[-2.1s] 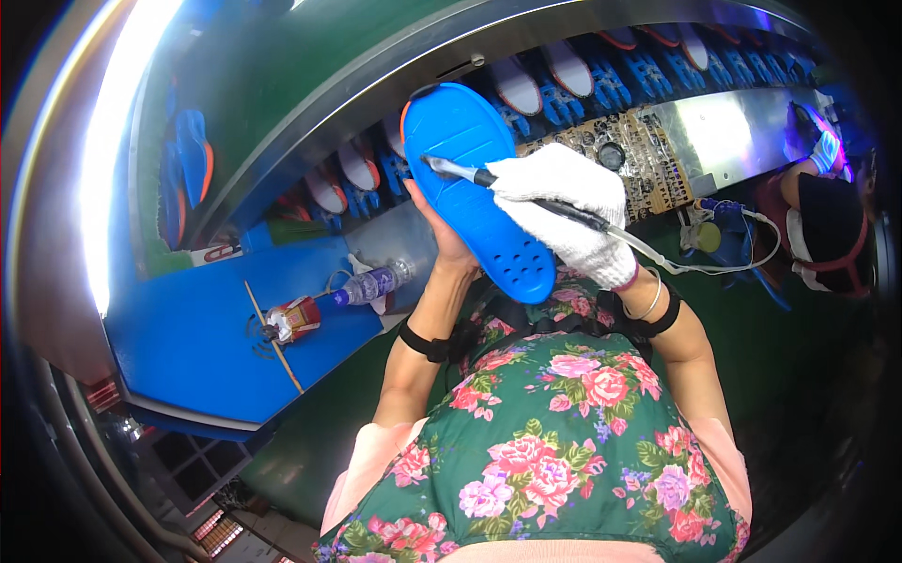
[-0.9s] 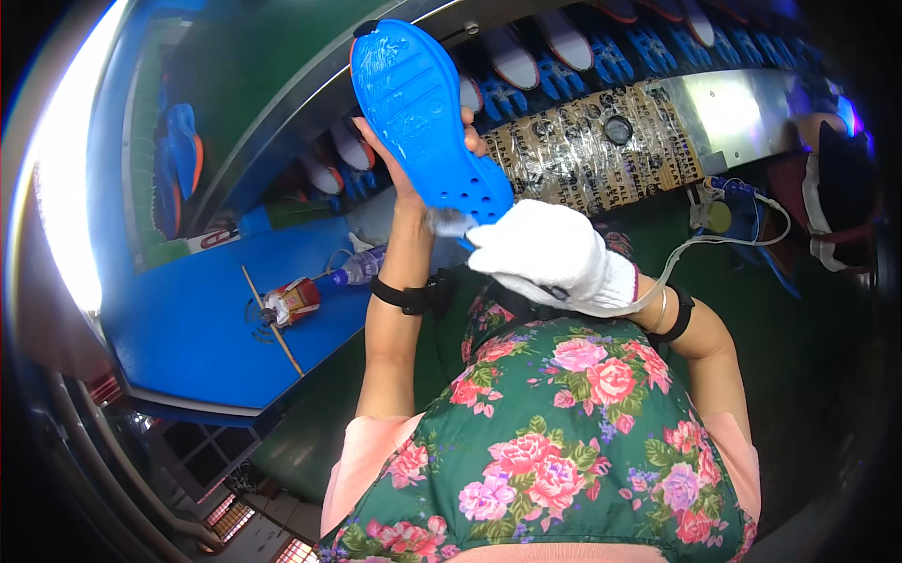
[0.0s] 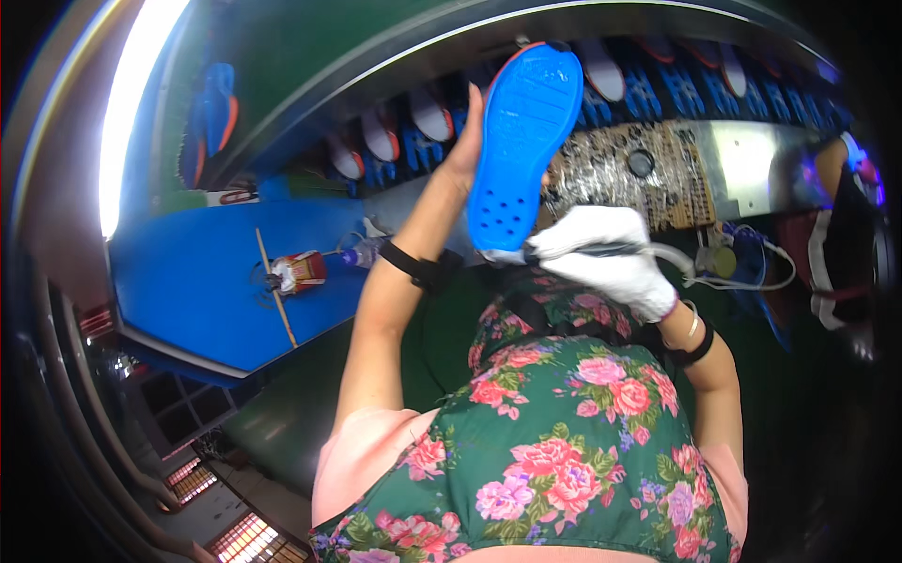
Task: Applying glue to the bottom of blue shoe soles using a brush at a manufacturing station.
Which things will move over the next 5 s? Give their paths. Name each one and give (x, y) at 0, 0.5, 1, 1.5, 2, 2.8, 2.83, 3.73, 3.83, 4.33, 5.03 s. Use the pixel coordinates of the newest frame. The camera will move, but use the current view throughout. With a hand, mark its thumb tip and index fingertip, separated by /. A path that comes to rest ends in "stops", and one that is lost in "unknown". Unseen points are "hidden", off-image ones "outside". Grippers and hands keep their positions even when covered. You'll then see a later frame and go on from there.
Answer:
glue brush with feed tube: (557, 253) (603, 203) (592, 188) (553, 172) (570, 146) (536, 238) (532, 245) (550, 248) (540, 244) (550, 162) (580, 200)
blue shoe sole with orange edge: (521, 144) (564, 180) (520, 157) (529, 164) (500, 137) (470, 99) (471, 101) (548, 116) (547, 109) (489, 149) hidden
left hand: (458, 85)/(548, 105) (517, 170)/(555, 165) (464, 179)/(539, 146) (501, 186)/(545, 165) (462, 145)/(520, 121) (414, 108)/(523, 84) (411, 108)/(520, 84) (457, 106)/(555, 120) (457, 102)/(552, 113) (415, 158)/(507, 141) (266, 74)/(285, 49)
right hand: (555, 255)/(548, 240) (594, 213)/(589, 200) (588, 208)/(586, 189) (558, 180)/(542, 147) (554, 171)/(552, 149) (533, 235)/(523, 217) (533, 243)/(521, 226) (547, 265)/(541, 254) (533, 263)/(528, 252) (545, 175)/(541, 158) (576, 206)/(573, 193)

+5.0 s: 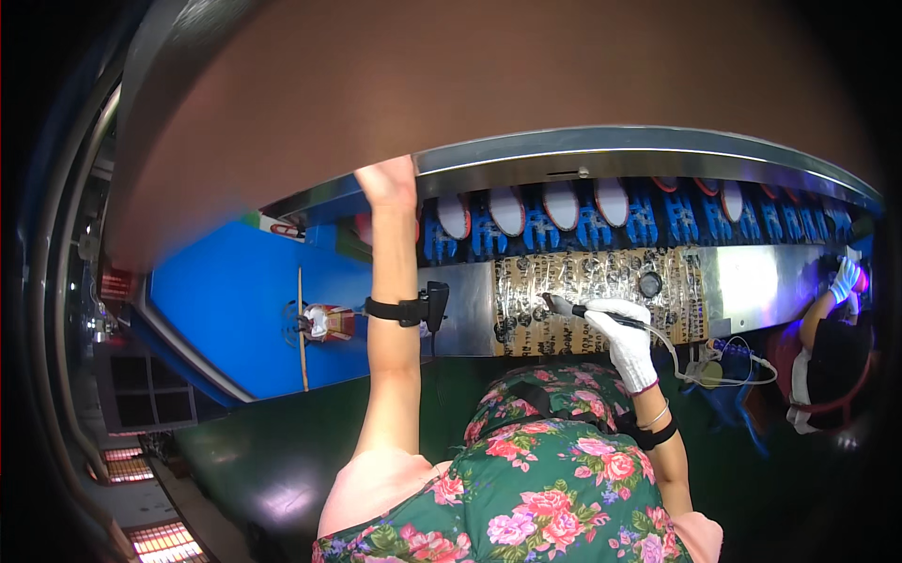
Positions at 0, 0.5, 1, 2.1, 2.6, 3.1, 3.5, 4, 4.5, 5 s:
glue brush with feed tube: (595, 312) (626, 312) (652, 302) (595, 299) (584, 324) (556, 343) (556, 373) (574, 361) (619, 310) (616, 330)
blue shoe sole with orange edge: hidden hidden (510, 228) (312, 130) stops
blue shoe sole with orange edge: hidden hidden (514, 229) (562, 285) (534, 274) (516, 250) (526, 248) (558, 263) (559, 286) (563, 282)
left hand: (353, 128)/(371, 108) (519, 85)/(509, 91) (524, 265)/(530, 231) (509, 262)/(568, 252) (480, 254)/(525, 237) (453, 247)/(545, 233) (461, 222)/(552, 235) (509, 200)/(588, 249) (548, 276)/(571, 266) (496, 286)/(571, 275)
right hand: (591, 317)/(590, 306) (622, 312)/(624, 299) (653, 310)/(653, 288) (587, 320)/(585, 302) (578, 335)/(577, 322) (549, 360)/(543, 346) (548, 387)/(541, 377) (565, 377)/(560, 373) (612, 320)/(613, 307) (607, 339)/(609, 325)

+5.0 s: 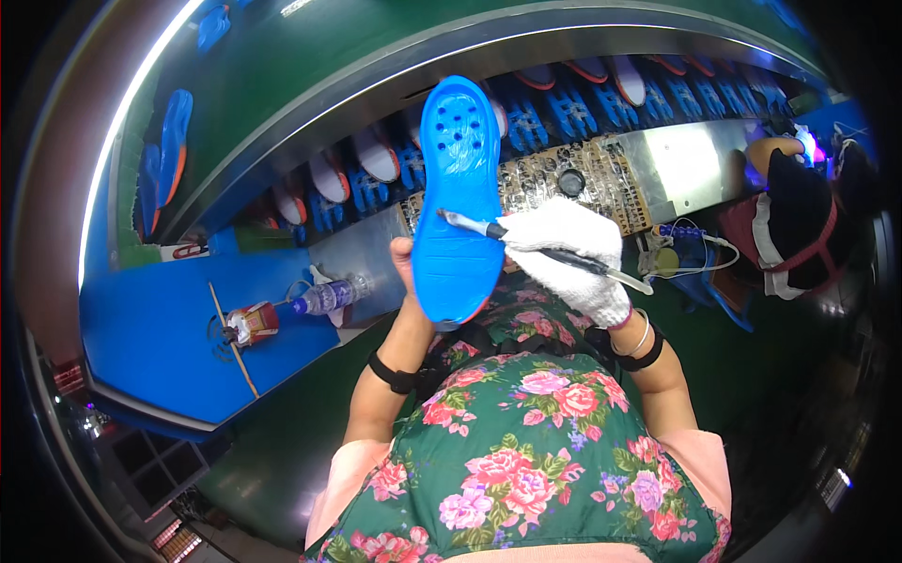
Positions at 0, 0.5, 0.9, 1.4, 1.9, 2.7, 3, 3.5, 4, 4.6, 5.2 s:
glue brush with feed tube: (524, 241) (500, 167) (502, 174) (476, 235) (484, 223) (469, 285) (471, 275) (471, 203) (500, 164) (513, 207) (579, 215)
blue shoe sole with orange edge: (459, 204) (473, 200) (457, 178) (423, 149) (399, 156) (431, 157) (446, 149) (425, 176) (227, 190) hidden hidden
left hand: (387, 230)/(467, 194) (438, 229)/(487, 203) (426, 206)/(469, 178) (378, 181)/(462, 136) (348, 175)/(436, 130) (357, 156)/(461, 138) (373, 153)/(464, 148) (381, 189)/(443, 172) (182, 233)/(245, 139) (354, 12)/(339, 5) (362, 169)/(300, 131)
right hand: (517, 252)/(512, 237) (510, 208)/(488, 175) (502, 195)/(494, 175) (478, 255)/(464, 235) (479, 244)/(468, 225) (471, 307)/(454, 299) (470, 298)/(460, 292) (472, 214)/(463, 204) (499, 174)/(490, 154) (514, 211)/(511, 198) (580, 215)/(578, 198)

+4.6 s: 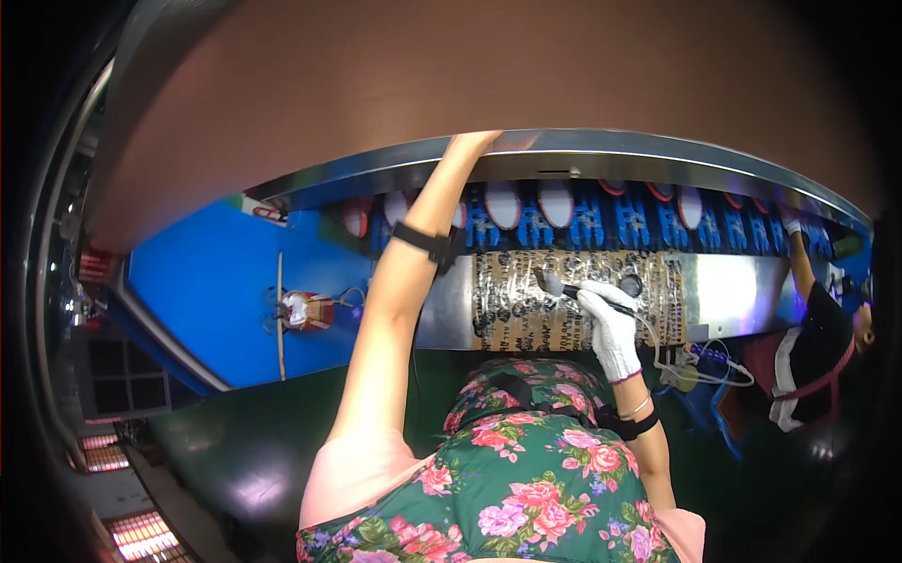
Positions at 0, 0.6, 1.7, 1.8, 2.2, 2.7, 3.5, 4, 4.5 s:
glue brush with feed tube: (584, 296) (637, 318) (597, 283) (608, 274) (571, 301) (542, 346) (573, 337) (574, 319) (596, 319)
blue shoe sole with orange edge: hidden (485, 153) (554, 287) (554, 290) (528, 273) (504, 245) (516, 243) (555, 246) (540, 243)
left hand: (517, 73)/(501, 58) (484, 218)/(439, 159) (503, 255)/(572, 260) (494, 256)/(572, 262) (479, 249)/(531, 238) (443, 236)/(542, 246) (455, 211)/(551, 229) (505, 225)/(581, 234) (479, 219)/(573, 242)
right hand: (583, 299)/(585, 287) (638, 319)/(640, 304) (586, 308)/(591, 287) (593, 299)/(600, 279) (564, 319)/(567, 302) (537, 363)/(536, 349) (563, 352)/(567, 341) (577, 324)/(579, 305) (586, 332)/(590, 319)

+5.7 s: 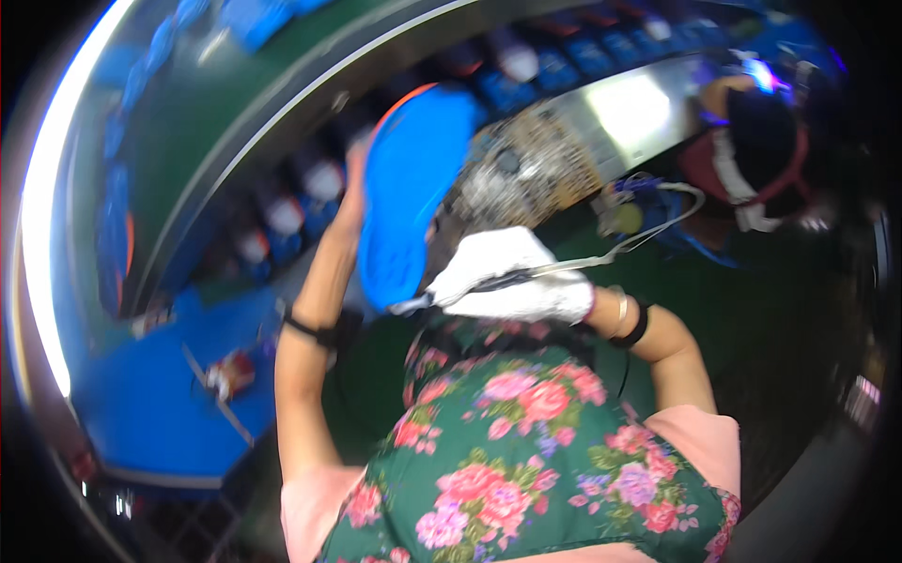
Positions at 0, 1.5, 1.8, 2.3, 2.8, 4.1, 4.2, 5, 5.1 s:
glue brush with feed tube: (458, 291) (480, 136) (443, 182) (439, 185) (409, 268) (404, 287) (405, 295) (415, 205) (413, 227)
blue shoe sole with orange edge: (409, 190) (437, 182) (439, 189) (385, 173) (332, 165) (343, 184) (338, 188) (140, 248) (136, 233)
left hand: (347, 144)/(430, 155) (393, 198)/(447, 169) (408, 206)/(454, 186) (351, 180)/(424, 146) (298, 192)/(400, 143) (288, 187)/(384, 159) (289, 194)/(382, 164) (127, 295)/(154, 208) (132, 274)/(150, 202)
right hand: (459, 305)/(448, 293) (476, 201)/(464, 168) (453, 220)/(427, 193) (437, 198)/(427, 182) (410, 288)/(385, 276) (410, 308)/(400, 306) (412, 312)/(401, 308) (417, 218)/(405, 204) (415, 235)/(404, 222)

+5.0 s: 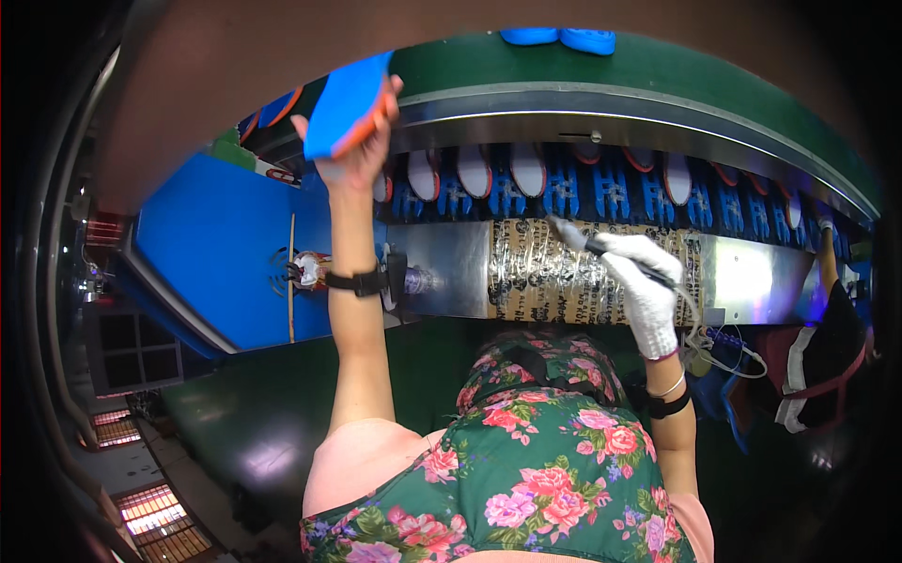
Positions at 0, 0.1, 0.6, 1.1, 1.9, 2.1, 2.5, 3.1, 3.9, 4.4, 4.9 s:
glue brush with feed tube: (612, 253) (590, 266) (603, 279) (662, 295) (626, 243) (645, 238) (616, 263) (585, 309) (573, 319) (644, 299) (625, 315)
blue shoe sole with orange edge: (350, 101) (333, 88) (343, 77) (356, 63) stops
blue shoe sole with orange edge: hidden hidden hidden (512, 151) (595, 255) (583, 255) (560, 238) (528, 206) (577, 218) (568, 250) (565, 249)
left hand: (290, 129)/(379, 83) (294, 119)/(360, 75) (542, 53)/(513, 30) (514, 203)/(488, 152) (552, 225)/(599, 223) (532, 218)/(605, 218) (511, 207)/(562, 203) (471, 184)/(567, 200) (540, 150)/(609, 209) (554, 221)/(585, 237) (522, 232)/(558, 235)
right hand: (606, 263)/(606, 247) (586, 273)/(587, 258) (600, 284)/(602, 272) (660, 301)/(662, 285) (642, 248)/(646, 227) (628, 260)/(636, 239) (606, 282)/(609, 268) (579, 322)/(578, 310) (568, 334)/(562, 326) (630, 304)/(636, 289) (614, 320)/(620, 310)

